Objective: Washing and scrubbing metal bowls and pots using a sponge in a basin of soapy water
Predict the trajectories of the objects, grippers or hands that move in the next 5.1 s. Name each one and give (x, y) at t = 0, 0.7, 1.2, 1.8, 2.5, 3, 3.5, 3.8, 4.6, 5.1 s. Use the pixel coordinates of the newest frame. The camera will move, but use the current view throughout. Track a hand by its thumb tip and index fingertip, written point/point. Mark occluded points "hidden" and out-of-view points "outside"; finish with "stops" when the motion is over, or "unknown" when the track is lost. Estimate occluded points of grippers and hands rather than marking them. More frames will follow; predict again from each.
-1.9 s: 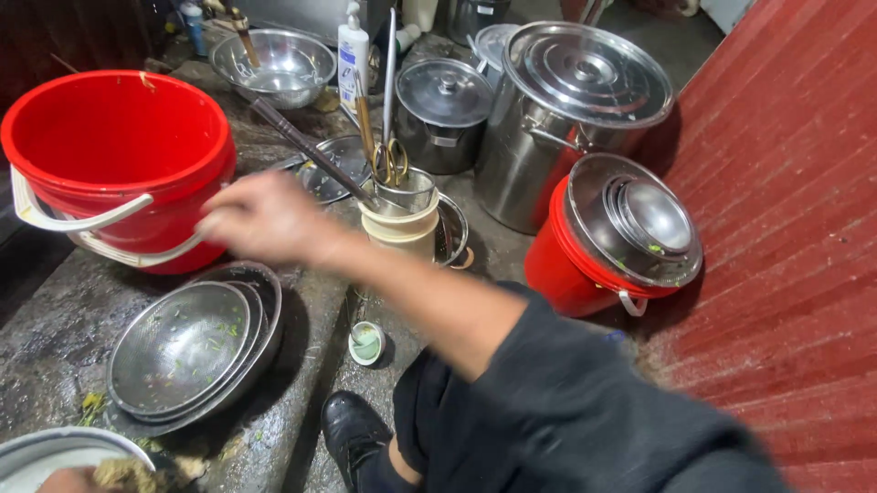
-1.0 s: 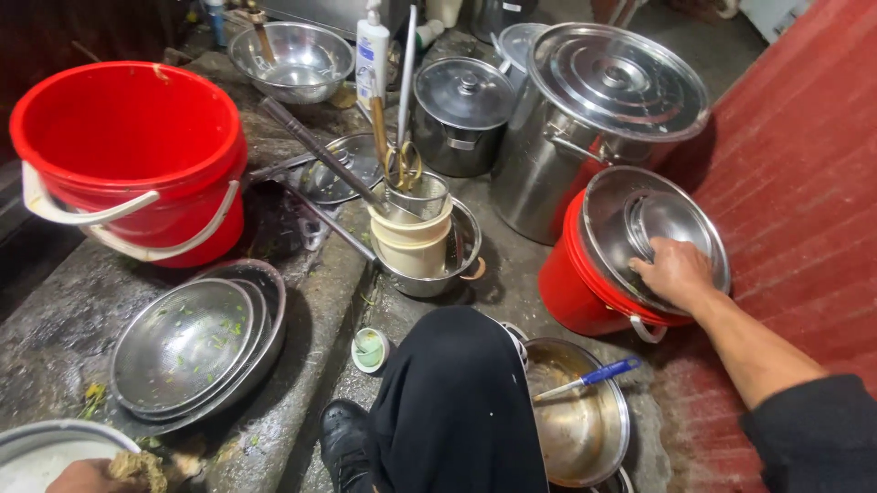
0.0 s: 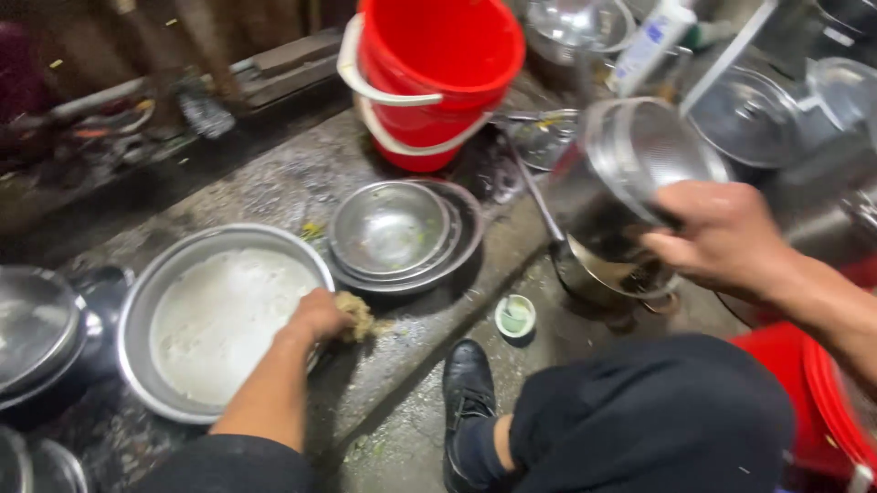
tan scrubbing sponge: (355, 316) (365, 310) (363, 306) (370, 300) (367, 300) (353, 307) (164, 268) (223, 315) (230, 314) (237, 317)
small shallow steel bowl: (671, 157) (376, 206) (355, 159) (348, 168) (339, 169) stops
small straight-sided steel pot: (633, 164) (375, 231) (370, 213) (370, 213) (363, 197) (427, 177) (244, 321) (233, 340) (266, 318) (267, 332)
medium rimmed steel bowl: (612, 167) (379, 242) (381, 213) stops
deep steel pot with food scraps: (603, 199) (379, 253) (397, 257) (397, 257) (397, 257) (397, 257) (397, 257) (397, 257) (397, 257) hidden
left hand: (353, 326)/(335, 314) (365, 317)/(354, 309) (363, 312)/(352, 304) (371, 308)/(358, 297) (377, 314)/(364, 304) (358, 324)/(342, 309) (163, 284)/(148, 271) (214, 323)/(215, 303) (254, 316)/(232, 303) (229, 318)/(221, 330)
right hand: (642, 234)/(649, 217) (399, 252)/(411, 234) (357, 192)/(377, 193) (368, 185)/(359, 171) (386, 182)/(389, 184) (445, 128)/(449, 144) (255, 288)/(264, 300) (240, 334)/(247, 319) (258, 326)/(265, 324) (275, 340)/(277, 334)

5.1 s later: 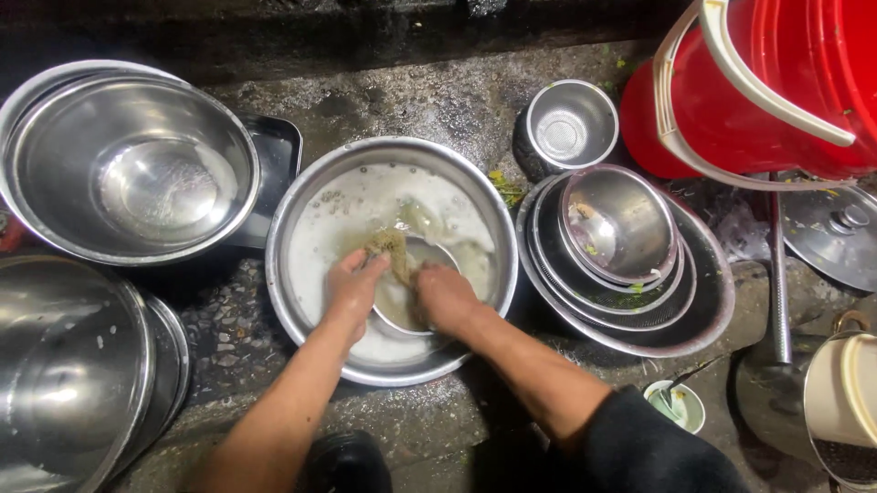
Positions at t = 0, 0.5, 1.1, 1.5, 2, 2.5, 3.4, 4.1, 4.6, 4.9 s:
tan scrubbing sponge: (389, 252) (405, 291) (399, 300) (409, 287) (412, 282) (403, 293) (439, 238) (445, 236) (443, 245) (426, 273)
small straight-sided steel pot: (415, 288) (410, 289) (408, 291) (402, 286) (405, 279) (402, 286) (406, 279) (404, 266) (401, 259) (387, 251)
left hand: (388, 255)/(363, 253) (387, 267)/(372, 243) (379, 258)/(378, 259) (378, 254)/(372, 254) (380, 251)/(375, 245) (375, 262)/(370, 252) (370, 277)/(377, 238) (368, 252)/(381, 223) (371, 230)/(373, 208) (345, 250)/(340, 212)
right hand: (415, 297)/(416, 288) (413, 309)/(407, 298) (405, 313)/(406, 312) (416, 299)/(420, 300) (418, 292)/(419, 293) (408, 311)/(413, 309) (418, 257)/(430, 255) (419, 248)/(430, 248) (429, 255)/(442, 252) (405, 288)/(424, 286)

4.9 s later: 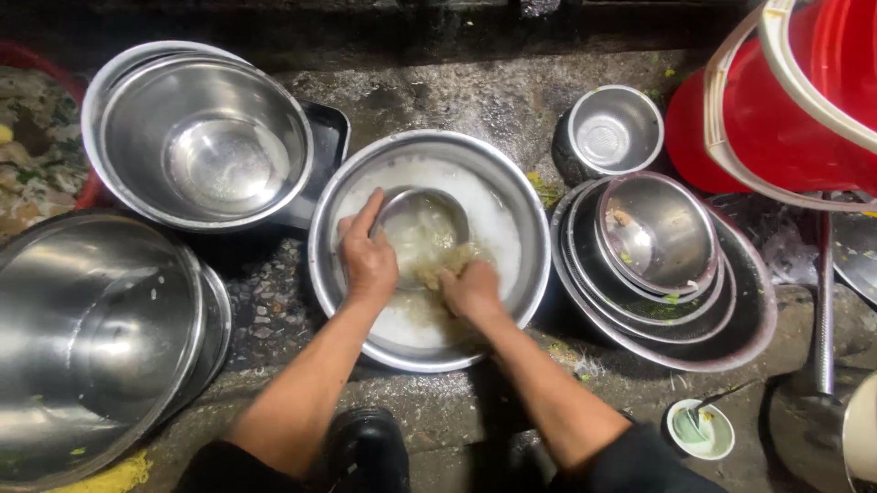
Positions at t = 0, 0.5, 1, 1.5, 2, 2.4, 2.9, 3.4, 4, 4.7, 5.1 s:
tan scrubbing sponge: (456, 264) (423, 255) (423, 259) (463, 259) (427, 206) (482, 216) (426, 228) (462, 236) (443, 225) (438, 265) (435, 288)
small straight-sided steel pot: (421, 238) (432, 239) (428, 237) (403, 213) (435, 253) (443, 251) (407, 248) (408, 248) (425, 290) (446, 236) (443, 197)
left hand: (381, 234)/(380, 196) (400, 222)/(392, 206) (387, 227)/(377, 212) (418, 265)/(418, 253) (435, 286)/(450, 279) (423, 299)/(441, 258) (410, 251)/(420, 227) (358, 217)/(386, 224) (417, 255)/(418, 255) (385, 203)/(397, 209) (385, 177)/(396, 196)
right hand: (435, 276)/(453, 277) (413, 274)/(411, 259) (429, 272)/(429, 254) (458, 256)/(469, 242) (430, 210)/(431, 203) (473, 216)/(469, 217) (417, 250)/(417, 228) (459, 246)/(456, 251) (443, 233)/(445, 246) (464, 212)/(453, 218) (451, 235)/(436, 256)

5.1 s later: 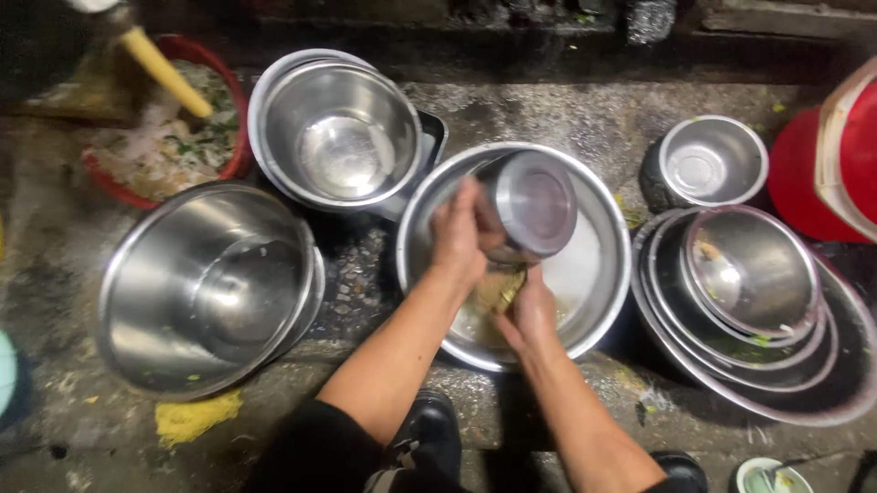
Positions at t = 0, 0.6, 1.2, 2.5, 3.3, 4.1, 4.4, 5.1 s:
tan scrubbing sponge: (504, 290) (491, 300) hidden hidden hidden (498, 276) (506, 247) (487, 267)
small straight-sided steel pot: (525, 205) (494, 82) (469, 91) stops
medium rimmed steel bowl: (751, 273) (751, 273) (756, 268) (632, 143) (526, 217) (513, 255) (510, 263) (513, 265)
left hand: (476, 180)/(482, 199) (501, 121)/(504, 120) (694, 225)/(682, 208) (550, 142)/(543, 148) (481, 220)/(471, 218) (491, 250)/(488, 222) (492, 232)/(488, 222) (483, 235)/(475, 235)
right hand: (528, 241)/(507, 261) (481, 317)/(484, 304) (466, 328)/(465, 311) (614, 245)/(613, 256) (536, 212)/(539, 197) (491, 289)/(493, 276) (484, 277)/(495, 276) (483, 286)/(489, 290)

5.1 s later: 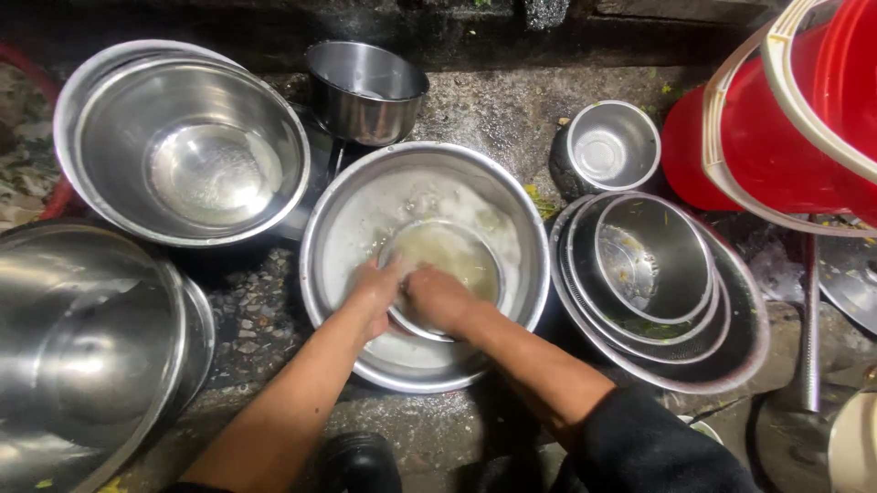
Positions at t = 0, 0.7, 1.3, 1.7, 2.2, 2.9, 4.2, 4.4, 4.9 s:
tan scrubbing sponge: (415, 278) (420, 271) (455, 271) (447, 260) (440, 266) (471, 249) (450, 266) (472, 260) (467, 269)
medium rimmed steel bowl: (441, 278) (439, 267) (446, 275) (449, 273) (452, 280) (445, 291) (418, 305) (420, 291) (417, 278)
left hand: (405, 250)/(398, 248) (412, 275)/(394, 243) (407, 275)/(402, 238) (407, 278)/(408, 236) (411, 272)/(410, 248) (407, 268)/(401, 277) (412, 255)/(420, 258) (385, 255)/(389, 256) (372, 253)/(385, 237)
right hand: (414, 299)/(421, 301) (420, 286)/(424, 289) (448, 285)/(455, 291) (448, 282)/(438, 263) (434, 278)/(434, 264) (464, 256)/(469, 251) (457, 276)/(456, 255) (470, 269)/(474, 256) (464, 292)/(470, 263)

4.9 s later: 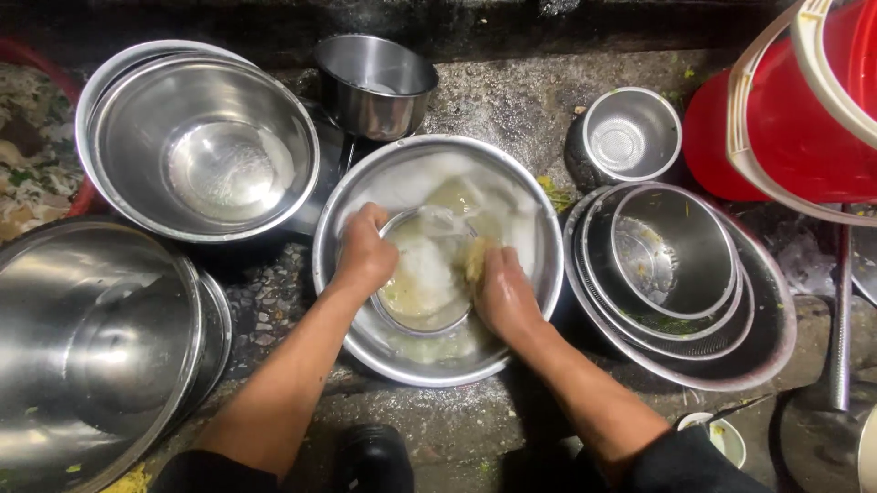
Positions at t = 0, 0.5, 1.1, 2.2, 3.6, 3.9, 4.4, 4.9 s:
tan scrubbing sponge: (477, 262) (434, 286) (434, 255) (493, 288) (463, 243) (486, 252) (459, 249) (450, 238)
medium rimmed steel bowl: (426, 271) (438, 263) (448, 280) (425, 254) (447, 285) (462, 286) (456, 296) (432, 274)
left hand: (381, 246)/(394, 230) (401, 248)/(417, 215) (428, 250)/(414, 236) (429, 315)/(437, 300) (431, 335)/(443, 306) (430, 333)/(446, 306) (430, 350)/(441, 314) (432, 317)/(438, 267)
right hand: (473, 285)/(479, 256) (429, 307)/(432, 303) (439, 287)/(431, 278) (499, 289)/(506, 274) (456, 253)/(456, 242) (479, 258)/(477, 249) (452, 254)/(457, 249) (458, 249)/(457, 223)

